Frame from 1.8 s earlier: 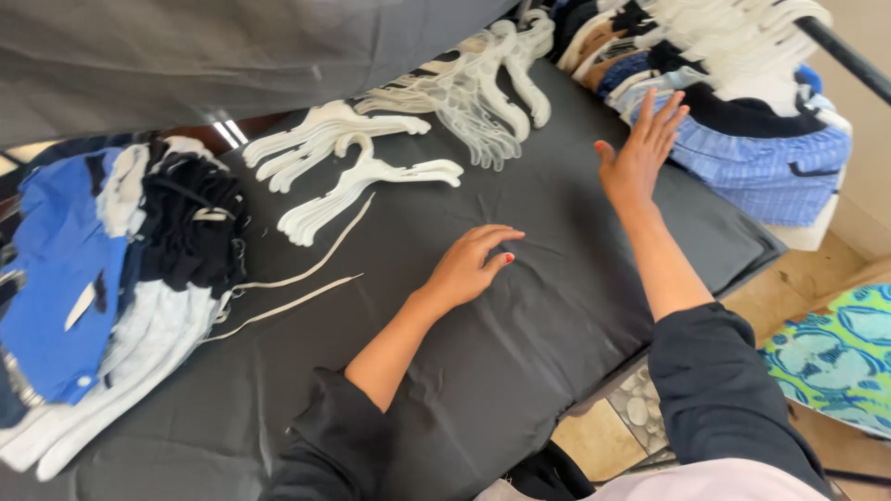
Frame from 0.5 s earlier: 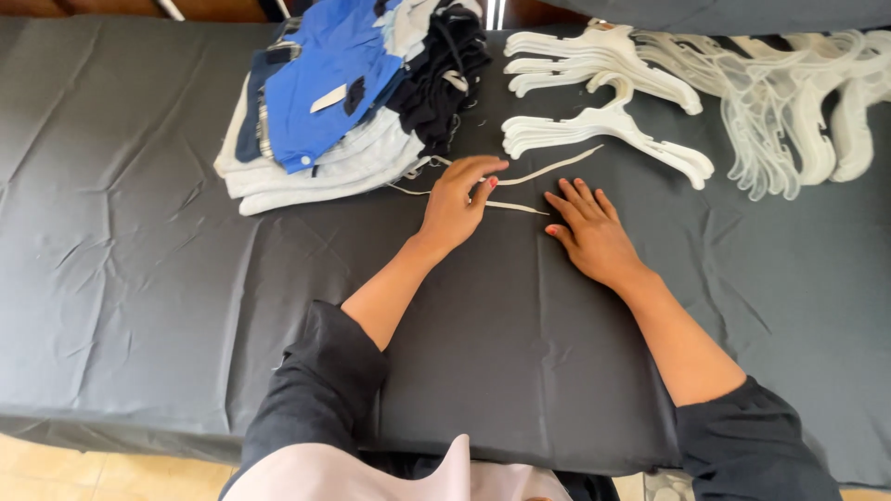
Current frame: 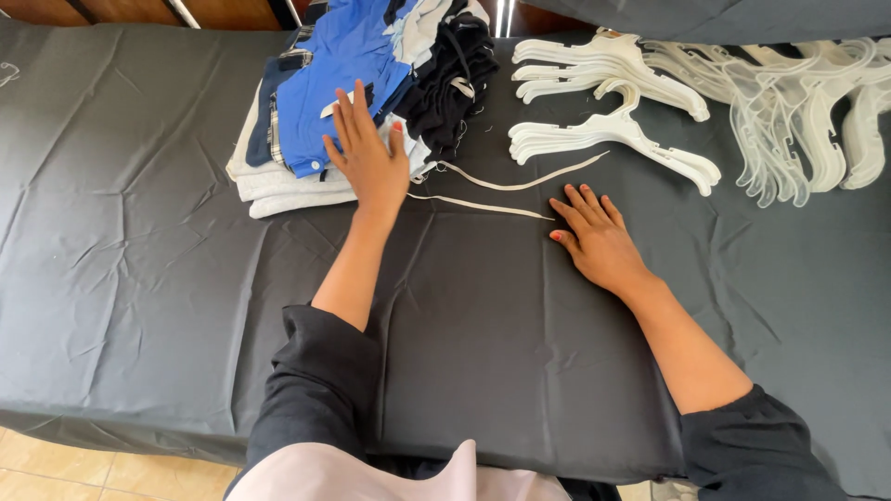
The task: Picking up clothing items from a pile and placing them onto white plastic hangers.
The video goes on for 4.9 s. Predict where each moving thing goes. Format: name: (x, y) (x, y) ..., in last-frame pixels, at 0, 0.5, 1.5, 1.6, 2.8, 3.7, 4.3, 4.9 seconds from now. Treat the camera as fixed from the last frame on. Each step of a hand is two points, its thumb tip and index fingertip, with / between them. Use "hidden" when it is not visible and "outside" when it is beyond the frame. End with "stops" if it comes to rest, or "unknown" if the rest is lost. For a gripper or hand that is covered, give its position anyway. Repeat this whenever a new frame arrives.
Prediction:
blue shorts with grey waistband: (343, 72) (342, 73) (344, 73) (344, 70) (492, 241) (581, 262) stops
left hand: (392, 128)/(359, 84) (361, 125)/(371, 101) (364, 113)/(366, 112) (360, 110)/(362, 113) (444, 167)/(450, 137) (560, 286)/(565, 235) (557, 333)/(560, 273) (532, 282)/(550, 248)
right hand: (556, 233)/(553, 201) (552, 233)/(552, 202) (552, 234)/(552, 204) (552, 234)/(553, 204) (574, 248)/(594, 181) (577, 278)/(581, 234) (562, 299)/(561, 252) (562, 296)/(562, 251)

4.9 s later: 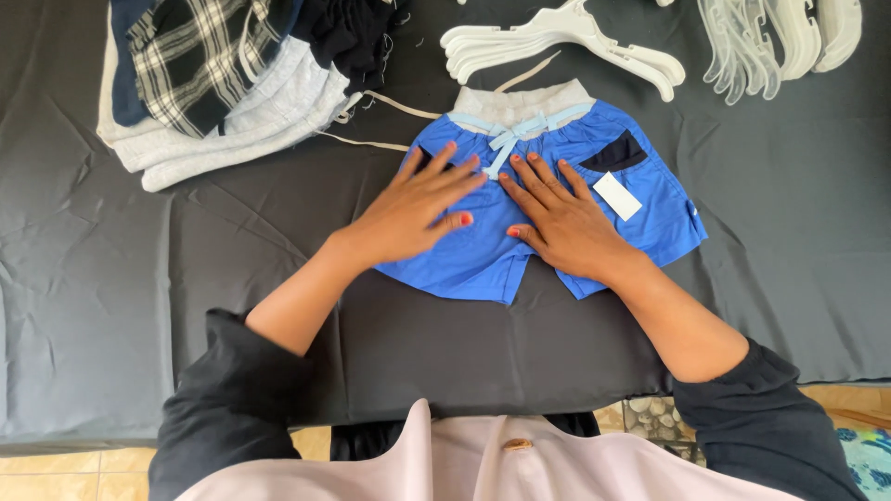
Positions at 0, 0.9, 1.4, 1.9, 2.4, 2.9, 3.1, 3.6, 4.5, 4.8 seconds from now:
blue shorts with grey waistband: (526, 192) (526, 192) (526, 192) (526, 192) (524, 203) (545, 198) (512, 210) (474, 219) stops
left hand: (471, 222)/(488, 178) (459, 271)/(471, 169) (465, 268)/(479, 178) (470, 266)/(485, 185) (469, 268)/(482, 188) (498, 254)/(499, 185) (462, 176)/(470, 166) (443, 182)/(442, 153) (431, 215)/(445, 160) (428, 216)/(446, 170)
right hand: (507, 229)/(502, 177) (468, 326)/(450, 258) (506, 250)/(502, 194) (621, 255)/(626, 205) (649, 214)/(681, 190) (701, 147)/(705, 126) (588, 186)/(595, 138) (455, 247)/(432, 229) (450, 297)/(439, 233) (442, 345)/(415, 288)

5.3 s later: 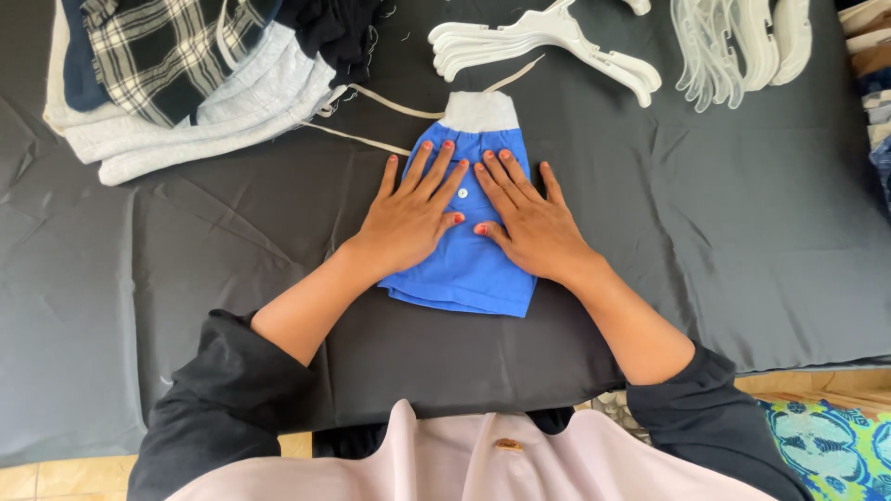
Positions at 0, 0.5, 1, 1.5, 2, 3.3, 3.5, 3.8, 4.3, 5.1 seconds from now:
blue shorts with grey waistband: (468, 209) (468, 209) (480, 208) (466, 194) (493, 183) stops
left hand: (457, 215)/(464, 164) (462, 219)/(466, 166) (489, 214)/(477, 155) (421, 178)/(481, 166) (429, 181)/(418, 109) (496, 288)/(507, 218) (493, 284)/(507, 219) (493, 283)/(510, 218) (495, 290)/(514, 227) (490, 210)/(481, 164)
right hand: (476, 228)/(477, 169) (552, 173)/(549, 137) (504, 199)/(507, 168) (551, 171)/(595, 100) (554, 165)/(580, 125) (479, 194)/(467, 145) (480, 199)/(475, 138) (515, 164)/(516, 122) (518, 228)/(514, 177) (523, 204)/(505, 175)

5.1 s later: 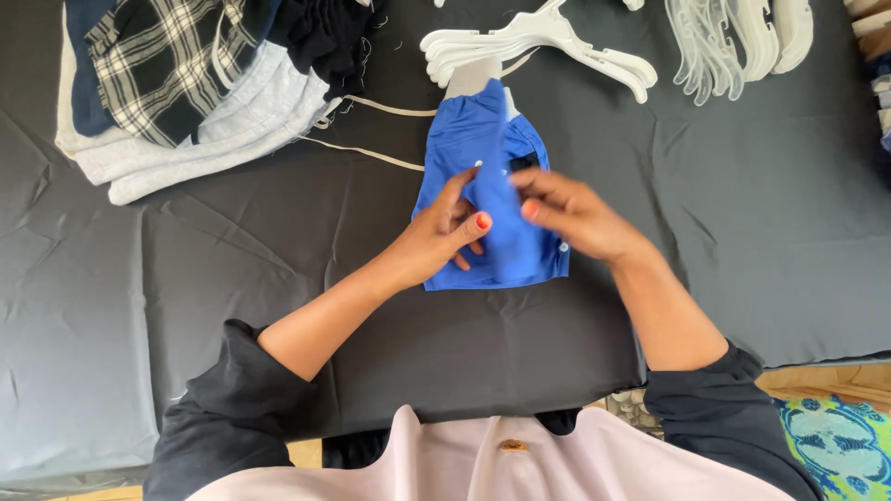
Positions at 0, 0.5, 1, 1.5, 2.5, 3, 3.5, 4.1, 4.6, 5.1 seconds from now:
blue shorts with grey waistband: (490, 188) (467, 190) (479, 186) (490, 179) stops
left hand: (490, 217)/(480, 172) (435, 177)/(435, 137) (339, 185)/(328, 152) (477, 226)/(487, 180) (489, 265)/(493, 196) (471, 209)/(450, 212) (446, 104)/(426, 51) (449, 109)/(454, 83) (439, 113)/(455, 80) (433, 103)/(449, 95)
right hand: (524, 208)/(505, 181) (470, 242)/(464, 198) (540, 217)/(536, 199) (495, 216)/(489, 170) (505, 212)/(496, 162) (545, 165)/(572, 118) (545, 166)/(571, 118) (547, 164)/(571, 114) (482, 225)/(462, 186) (544, 144)/(531, 132)

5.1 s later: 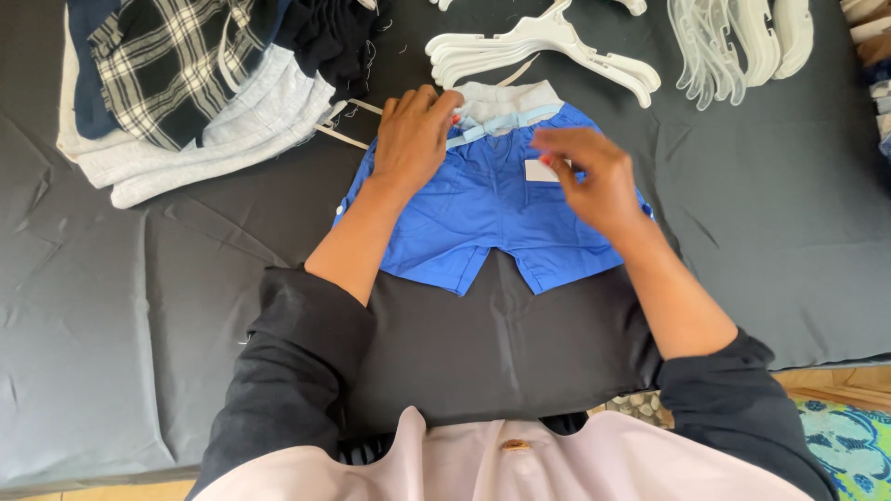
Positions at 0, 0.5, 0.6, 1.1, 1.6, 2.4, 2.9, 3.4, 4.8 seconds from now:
blue shorts with grey waistband: (498, 186) (498, 186) (498, 186) (498, 186) (498, 186) (502, 183) (503, 180) (523, 183) (532, 196)
white plastic hanger: hidden outside outside outside outside outside (801, 0) (783, 6) (610, 82)
left hand: (441, 115)/(456, 108) (441, 116)/(456, 111) (439, 117)/(455, 111) (441, 119)/(453, 112) (442, 119)/(451, 109) (444, 114)/(454, 104) (451, 100)/(474, 106) (477, 115)/(512, 132) (474, 116)/(516, 135)
right hand: (549, 153)/(537, 140) outside outside outside outside outside outside outside/(834, 7) (648, 59)/(669, 41)

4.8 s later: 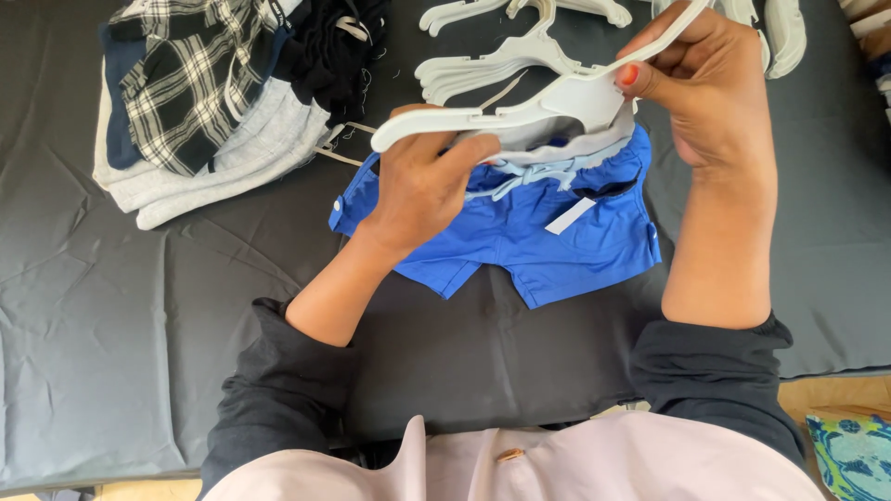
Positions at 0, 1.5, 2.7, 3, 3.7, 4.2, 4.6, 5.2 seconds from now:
blue shorts with grey waistband: (508, 206) (498, 215) (496, 201) (496, 201) (483, 197) (485, 213) (506, 206) (498, 161)
white plastic hanger: (578, 97) (556, 118) (577, 90) (590, 92) (550, 120) (510, 146) (531, 128) (486, 57)
left hand: (452, 137)/(491, 151) (430, 132)/(452, 132) (425, 141)/(434, 145) (407, 129)/(404, 145) (361, 107)/(372, 125) (442, 141)/(446, 150) (465, 167)/(456, 102) (413, 118)/(402, 108)
right hand: (612, 74)/(631, 56) (581, 109)/(576, 94) (612, 89)/(626, 86) (628, 93)/(640, 87) (582, 126)/(592, 129) (524, 153)/(530, 127) (549, 122)/(556, 105) (619, 89)/(612, 59)

